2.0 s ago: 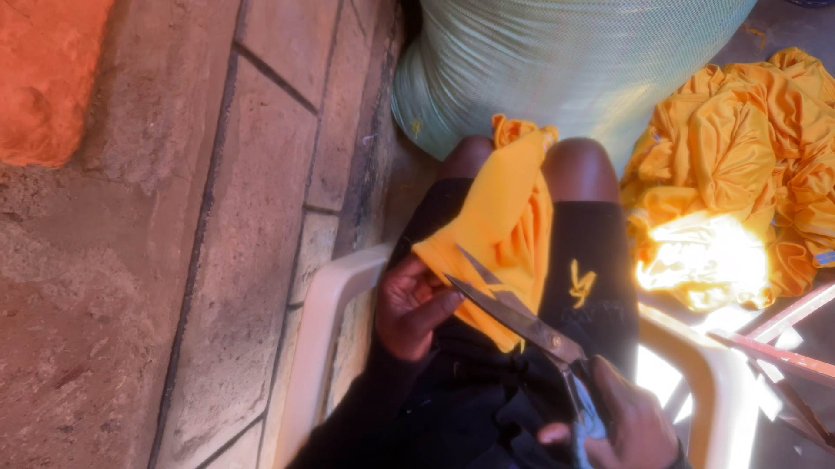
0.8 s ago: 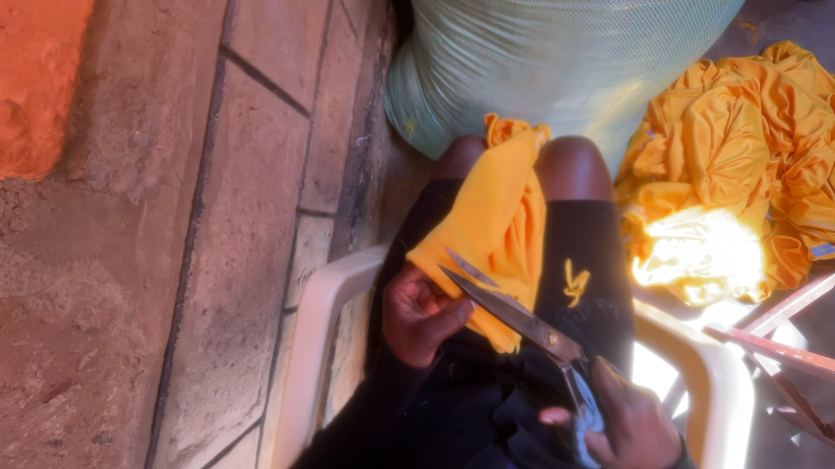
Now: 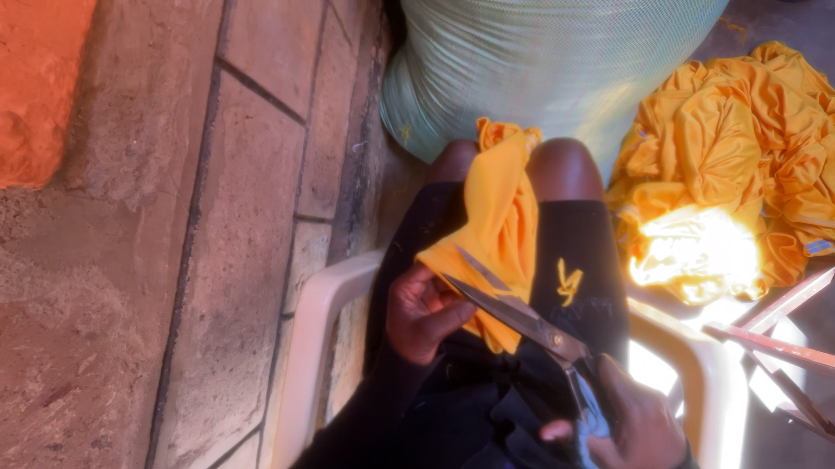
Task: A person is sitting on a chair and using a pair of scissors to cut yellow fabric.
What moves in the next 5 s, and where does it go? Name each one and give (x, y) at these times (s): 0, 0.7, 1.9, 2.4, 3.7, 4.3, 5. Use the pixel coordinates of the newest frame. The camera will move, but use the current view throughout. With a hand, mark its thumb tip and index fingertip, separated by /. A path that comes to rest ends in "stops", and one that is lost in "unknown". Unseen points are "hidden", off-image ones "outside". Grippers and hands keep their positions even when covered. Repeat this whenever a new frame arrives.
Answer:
large metal scissors with blue-wrapped handle: (557, 341) (568, 349) (570, 346) (564, 344) (584, 355) (579, 354) (590, 361)
yellow shirt with striped sleeves: (496, 232) (501, 232) (503, 234) (503, 235) (510, 239) stops
left hand: (473, 305)/(465, 262) (485, 311)/(479, 276) (487, 309)/(479, 271) (491, 316)/(482, 275) (496, 314)/(492, 276) (498, 318)/(495, 288) (498, 315)/(494, 279)
right hand: (546, 431)/(591, 399) (560, 421)/(581, 363) (560, 437)/(584, 365) (556, 437)/(581, 371) (576, 447)/(593, 364) (579, 440)/(588, 361) (585, 454)/(597, 369)

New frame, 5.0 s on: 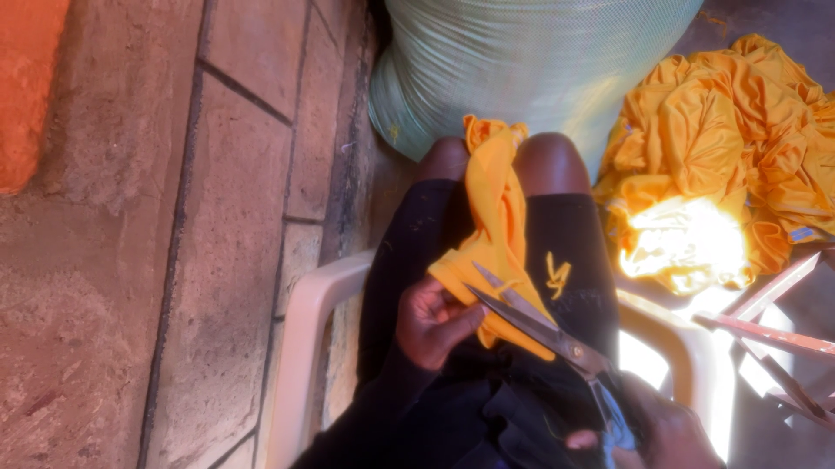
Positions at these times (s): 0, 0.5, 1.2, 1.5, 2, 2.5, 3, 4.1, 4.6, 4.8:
large metal scissors with blue-wrapped handle: (578, 352) (569, 349) (555, 341) (558, 343) (585, 355) (578, 352) (573, 349) (565, 344) (559, 340) (570, 344)
left hand: (485, 309)/(481, 273) (482, 310)/(474, 273) (484, 314)/(479, 283) (486, 318)/(487, 291) (479, 296)/(486, 291) (489, 308)/(484, 272) (485, 305)/(481, 269) (492, 314)/(486, 280) (500, 319)/(495, 295) (505, 319)/(497, 289)
right hand: (576, 443)/(586, 360) (566, 443)/(579, 370) (551, 429)/(565, 343) (557, 436)/(566, 348) (587, 434)/(591, 369) (576, 445)/(588, 363) (569, 440)/(582, 370) (559, 437)/(571, 368) (564, 431)/(582, 358) (590, 422)/(586, 355)

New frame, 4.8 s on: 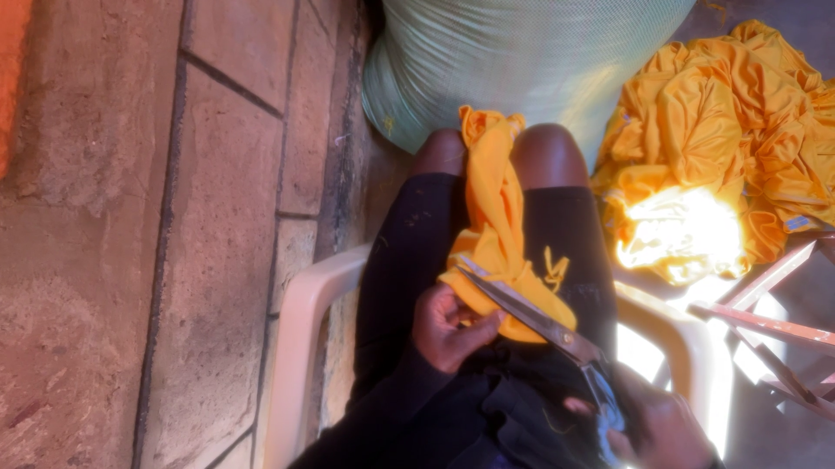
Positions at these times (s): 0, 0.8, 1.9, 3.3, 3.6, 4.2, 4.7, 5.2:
large metal scissors with blue-wrapped handle: (569, 339) (569, 344) (562, 340) (588, 329) (579, 328) (522, 279) (513, 278) (504, 282)
yellow shirt with striped sleeves: (496, 232) (496, 232) (495, 231) (488, 248) (481, 248) (480, 243) (462, 243) (461, 244)
left hand: (503, 315)/(495, 285) (481, 305)/(479, 275) (481, 308)/(479, 280) (497, 326)/(472, 268) (483, 324)/(464, 270) (486, 329)/(477, 291) (387, 290)/(384, 279) (401, 285)/(405, 291)
right hand: (589, 417)/(585, 349) (567, 431)/(587, 365) (579, 414)/(580, 351) (587, 432)/(584, 337) (577, 431)/(581, 376) (523, 365)/(531, 345) (514, 351)/(528, 342) (505, 355)/(522, 344)

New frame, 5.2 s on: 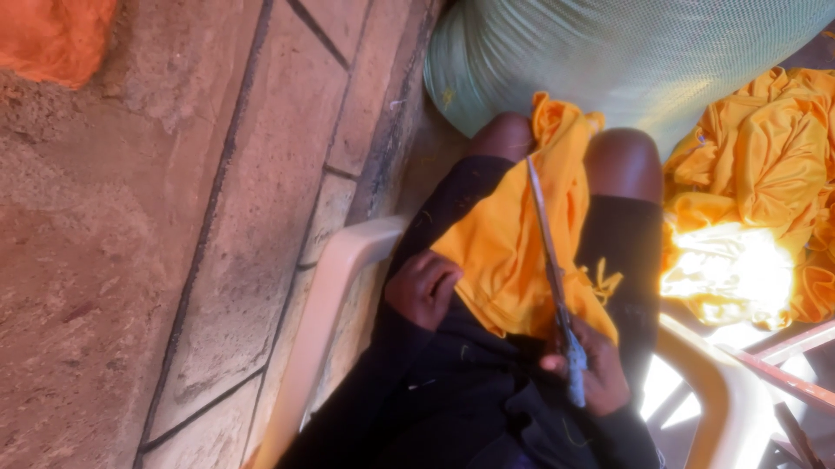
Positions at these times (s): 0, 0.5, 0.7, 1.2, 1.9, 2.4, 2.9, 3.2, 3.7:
large metal scissors with blue-wrapped handle: (557, 289) (548, 331) (555, 333) (539, 337) (670, 248) (621, 250) (630, 232) (596, 255) (518, 257)
yellow shirt with striped sleeves: (524, 241) (535, 248) (535, 248) (546, 241) (572, 277) (555, 275) (544, 265) (533, 264) (548, 258)
left hand: (457, 270)/(457, 277) (374, 234)/(395, 254) (438, 251)/(421, 212) (553, 218)/(540, 151) (595, 452)/(625, 444) (512, 249)/(520, 230) (465, 176)/(465, 169) (436, 239)/(440, 241) (413, 235)/(404, 217)
right hand: (544, 363)/(561, 355) (590, 417)/(574, 409) (581, 420)/(575, 406) (579, 443)/(568, 411) (681, 352)/(629, 322) (632, 310)/(601, 303) (632, 337)/(596, 317) (643, 384)/(581, 344) (517, 324)/(507, 299)

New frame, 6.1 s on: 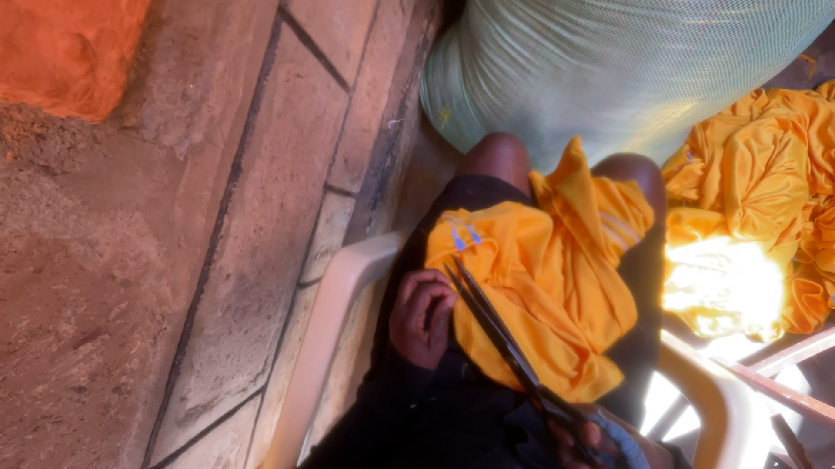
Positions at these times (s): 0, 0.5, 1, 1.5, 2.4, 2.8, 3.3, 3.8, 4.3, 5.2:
large metal scissors with blue-wrapped handle: (524, 373) (524, 375) (542, 353) (529, 237) (520, 225) (513, 227) (547, 249) (519, 341) (541, 337) (673, 280)
yellow shirt with striped sleeves: (545, 280) (545, 283) (546, 281) (546, 262) (546, 259) (543, 260) (528, 269) (531, 275) (534, 276) (552, 279)
left hand: (445, 294)/(450, 295) (435, 292)/(443, 294) (454, 289)/(439, 271) (433, 267)/(400, 244) (413, 267)/(422, 264) (447, 305)/(445, 283) (448, 279)/(447, 280) (405, 274)/(407, 276) (457, 286)/(448, 273) (553, 310)/(534, 245)
right hand: (599, 433)/(570, 448) (583, 441)/(568, 453) (598, 421)/(575, 422) (492, 284)/(517, 290) (500, 281)/(508, 268) (504, 283)/(509, 264) (515, 322)/(528, 312) (582, 422)/(553, 406) (594, 411)/(563, 400) (654, 370)/(648, 351)

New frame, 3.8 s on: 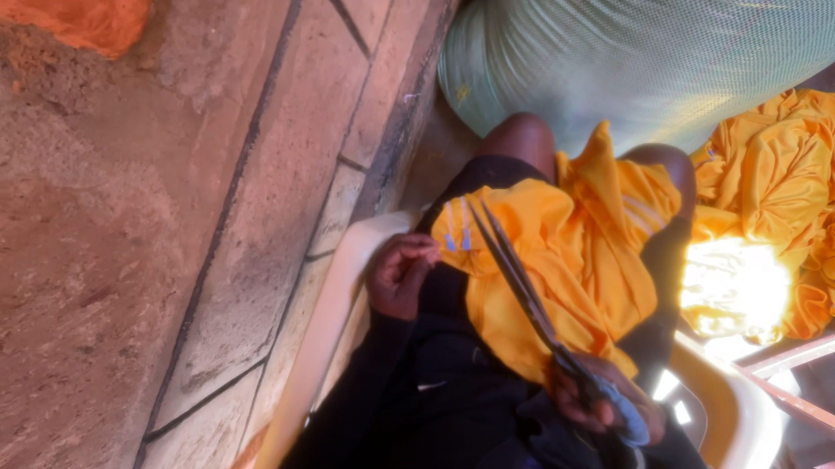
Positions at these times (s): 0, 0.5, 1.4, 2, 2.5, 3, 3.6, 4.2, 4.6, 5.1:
large metal scissors with blue-wrapped handle: (544, 330) (562, 327) (711, 277) (723, 311) (668, 245) (784, 289) (653, 281) (630, 281) (630, 328) (594, 340)
yellow shirt with striped sleeves: (564, 263) (564, 264) (591, 268) (581, 283) (572, 299) (586, 297) (576, 294) (566, 284) (583, 275) (573, 160)
left hand: (429, 254)/(430, 256) (480, 270)/(472, 256) (586, 300)/(573, 232) (591, 259)/(639, 208) (592, 263)/(610, 211) (539, 236)/(554, 214) (552, 251)/(566, 210) (592, 205)/(587, 207) (533, 154)/(533, 112) (512, 23)/(518, 14)
right hand: (611, 416)/(574, 397) (616, 404)/(580, 391) (685, 367)/(677, 348) (698, 428)/(676, 396) (653, 299)/(630, 301) (728, 371)/(713, 360) (614, 349)/(617, 345) (597, 345)/(603, 341) (690, 421)/(621, 399) (596, 418)/(591, 388)

